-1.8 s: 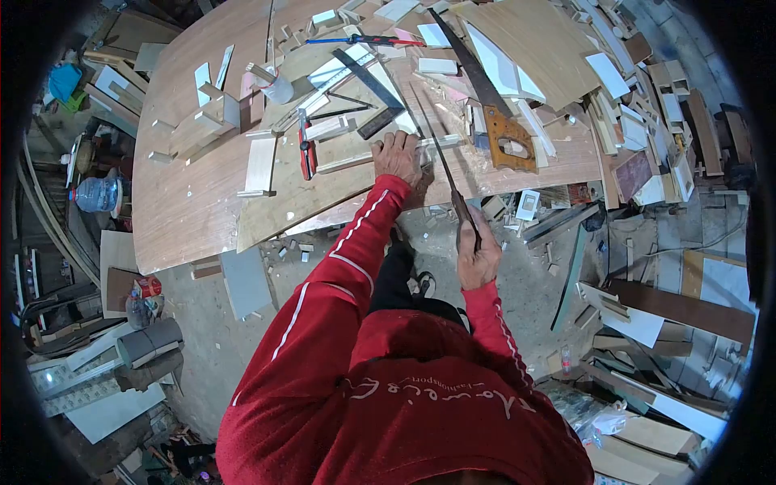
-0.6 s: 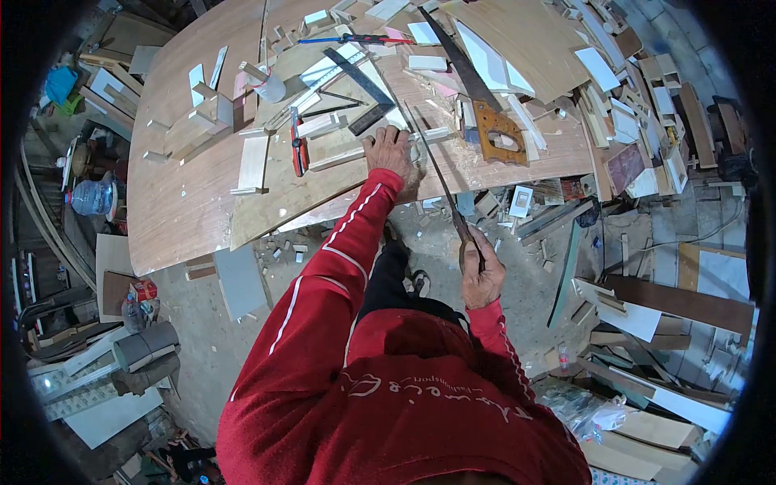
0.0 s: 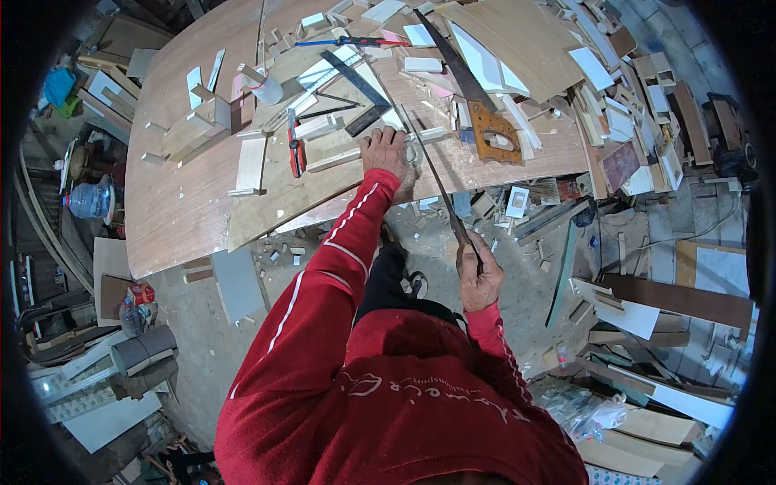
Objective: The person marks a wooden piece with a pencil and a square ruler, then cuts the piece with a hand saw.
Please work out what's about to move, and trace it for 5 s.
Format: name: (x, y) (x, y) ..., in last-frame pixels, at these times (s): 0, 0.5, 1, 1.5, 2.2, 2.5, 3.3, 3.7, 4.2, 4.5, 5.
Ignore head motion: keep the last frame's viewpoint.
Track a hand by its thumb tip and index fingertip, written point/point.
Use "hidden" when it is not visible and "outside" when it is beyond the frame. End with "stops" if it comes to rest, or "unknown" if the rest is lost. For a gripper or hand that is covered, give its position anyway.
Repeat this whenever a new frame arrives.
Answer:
hand saw with dark handle: (445, 196) (444, 200) (446, 202) (447, 205) (434, 178) (438, 187) (435, 177) (432, 167) (433, 166) (435, 176) (431, 168)
right hand: (471, 250)/(471, 234) (470, 254)/(471, 238) (473, 257)/(474, 240) (471, 260)/(473, 242) (456, 224)/(457, 207) (460, 234)/(462, 215) (457, 224)/(457, 208) (450, 207)/(451, 190) (450, 207)/(450, 193) (454, 218)/(455, 202) (452, 211)/(453, 195)

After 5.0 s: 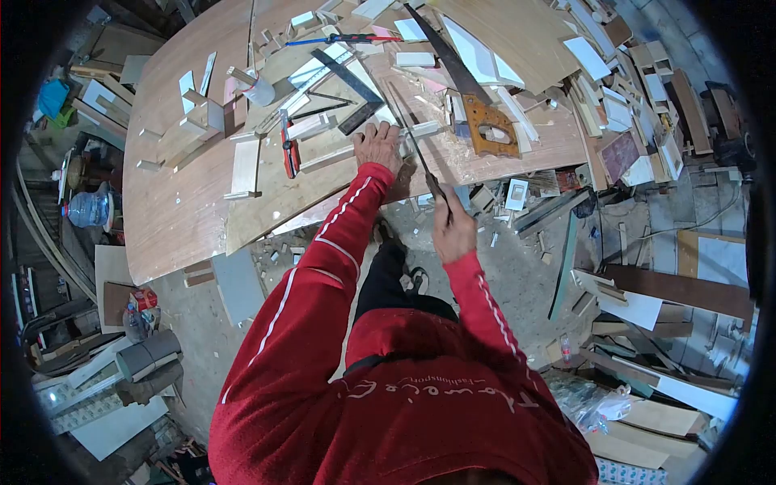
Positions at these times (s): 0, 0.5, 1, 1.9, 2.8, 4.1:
hand saw with dark handle: (426, 165) (469, 192) (458, 193) (444, 194) (446, 195) (432, 174)
left hand: (397, 142)/(396, 134) (399, 136)/(393, 125) (402, 142)/(396, 129) (398, 142)/(394, 126) (400, 126)/(387, 124) (401, 142)/(397, 129)
right hand: (447, 207)/(449, 191) (487, 258)/(487, 243) (482, 252)/(482, 238) (471, 251)/(471, 238) (477, 252)/(476, 238) (457, 220)/(459, 201)

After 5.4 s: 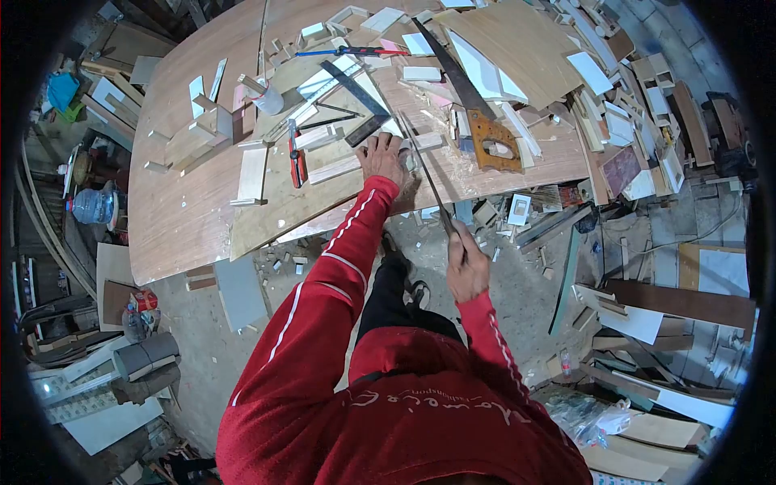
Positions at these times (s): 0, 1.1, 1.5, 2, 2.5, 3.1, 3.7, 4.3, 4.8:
hand saw with dark handle: (436, 194) (436, 200) (432, 190) (435, 197) (429, 183) (424, 173) (442, 188) stops
right hand: (458, 241)/(459, 223) (456, 243)/(458, 224) (453, 234)/(454, 217) (452, 238)/(453, 221) (445, 227)/(447, 209) (439, 212)/(442, 194) (462, 241)/(463, 227) stops

